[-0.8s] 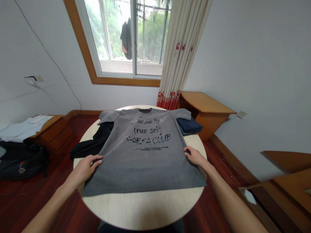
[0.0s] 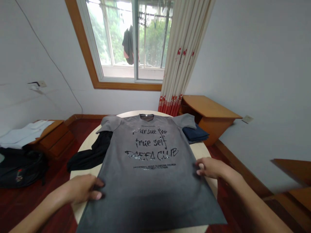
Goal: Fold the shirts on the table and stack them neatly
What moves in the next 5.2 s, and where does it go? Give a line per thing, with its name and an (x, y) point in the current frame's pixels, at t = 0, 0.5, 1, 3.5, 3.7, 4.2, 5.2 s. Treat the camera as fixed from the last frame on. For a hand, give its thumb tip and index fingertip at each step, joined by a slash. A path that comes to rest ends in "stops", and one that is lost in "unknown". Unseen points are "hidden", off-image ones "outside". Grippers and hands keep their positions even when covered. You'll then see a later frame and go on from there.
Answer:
left hand: (101, 193)/(105, 185) (134, 142)/(133, 135) (142, 129)/(140, 126) (101, 120)/(100, 121) (109, 114)/(105, 111) (124, 119)/(121, 121) (131, 121)/(128, 119)
right hand: (196, 174)/(194, 167) (159, 141)/(161, 135) (151, 130)/(154, 126) (155, 143)/(153, 141) stops

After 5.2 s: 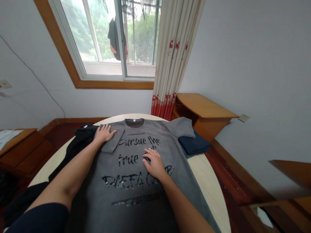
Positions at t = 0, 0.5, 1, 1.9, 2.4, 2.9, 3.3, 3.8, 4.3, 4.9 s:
gray printed T-shirt: (134, 181) (137, 182) (137, 182) (138, 179) (137, 178) stops
left hand: (116, 130)/(112, 126) (120, 137)/(117, 133) (129, 145)/(128, 139) (126, 142)/(131, 145) (126, 142)/(131, 145) (127, 142)/(131, 145) (126, 142)/(131, 145) (126, 143)/(131, 145) (126, 143)/(131, 145) (125, 145)/(128, 144)
right hand: (144, 161)/(141, 157) (144, 161)/(142, 158) (143, 161)/(141, 158) (184, 119)/(184, 121) (156, 135)/(158, 135) (158, 125)/(159, 125) (160, 126)/(163, 123) (153, 125)/(160, 122) (147, 124)/(152, 121) (157, 147)/(160, 141)

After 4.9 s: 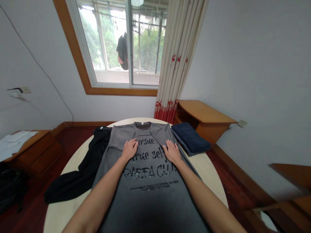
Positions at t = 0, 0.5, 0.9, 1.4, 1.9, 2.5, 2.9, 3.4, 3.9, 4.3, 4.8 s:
gray printed T-shirt: (146, 175) (146, 175) (146, 175) (143, 177) (154, 175) (152, 172) (151, 171) (141, 165) (145, 167) stops
left hand: (137, 144)/(139, 144) (120, 174)/(120, 163) (104, 186)/(99, 175) (101, 216)/(102, 194) (153, 210)/(150, 202) unknown
right hand: (164, 146)/(166, 142) (176, 156)/(178, 150) (173, 162)/(175, 155) (174, 163)/(175, 156) (173, 164)/(173, 157) (170, 165)/(169, 157) (166, 163)/(166, 155) (161, 157)/(161, 149) (161, 157)/(162, 150) (162, 157)/(162, 150) (124, 200)/(121, 180)

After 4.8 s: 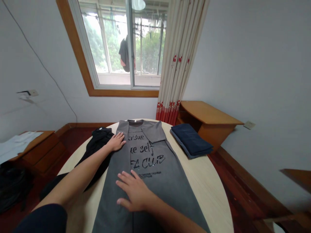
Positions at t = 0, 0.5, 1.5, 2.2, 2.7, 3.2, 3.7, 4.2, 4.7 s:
gray printed T-shirt: (143, 170) (143, 170) (143, 170) (140, 173) (141, 170) (140, 168) (136, 166) stops
left hand: (126, 142)/(125, 136) (129, 128)/(126, 124) (127, 218)/(131, 194) (156, 206)/(161, 183) (161, 210)/(164, 183) (163, 200)/(163, 194) (152, 207)/(146, 206) unknown
right hand: (116, 204)/(115, 182) (121, 197)/(116, 185) (169, 167)/(168, 163) (163, 182)/(159, 171) (163, 135)/(163, 135) unknown

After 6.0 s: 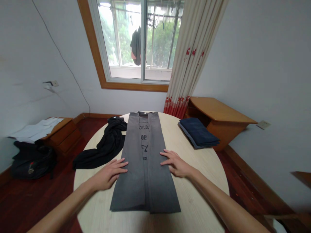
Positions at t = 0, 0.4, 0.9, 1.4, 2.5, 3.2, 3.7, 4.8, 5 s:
gray printed T-shirt: (145, 154) (149, 166) (149, 144) (150, 148) (150, 157) (151, 158) (151, 158) (149, 140) (150, 141)
left hand: (118, 175)/(127, 171) (124, 189)/(133, 194) (130, 135)/(128, 135) (130, 167)/(128, 161) (133, 130)/(131, 133) (138, 139)/(136, 133) (122, 183)/(132, 173) (134, 142)/(131, 137) (132, 142)/(130, 136)
right hand: (168, 168)/(160, 165) (181, 182)/(175, 186) (170, 137)/(169, 137) (173, 163)/(178, 161) (167, 135)/(163, 132) (160, 138)/(162, 132) (176, 168)/(169, 162) (166, 141)/(168, 137) (170, 142)/(171, 138)

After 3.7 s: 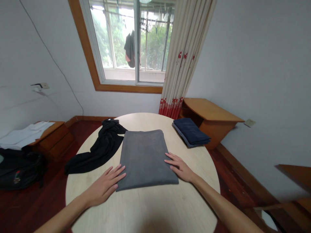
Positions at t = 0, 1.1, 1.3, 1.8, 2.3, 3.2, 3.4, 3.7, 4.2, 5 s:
gray printed T-shirt: (145, 158) (144, 141) (144, 142) (146, 148) (146, 149) (154, 176) (158, 174) (160, 173) (198, 136) (192, 127)
left hand: (117, 185)/(127, 175) (129, 144)/(126, 139) (127, 144)/(124, 137) (133, 146)/(133, 141) (139, 146)/(136, 139) (138, 152)/(134, 148) (146, 144)/(143, 137) (150, 147)/(146, 137) (191, 148)/(187, 141) (130, 142)/(129, 139)
right hand: (170, 167)/(164, 161) (160, 141)/(162, 137) (164, 142)/(165, 138) (161, 147)/(161, 139) (153, 145)/(155, 138) (163, 180)/(173, 183) (160, 151)/(162, 143) (166, 146)/(162, 144) unknown

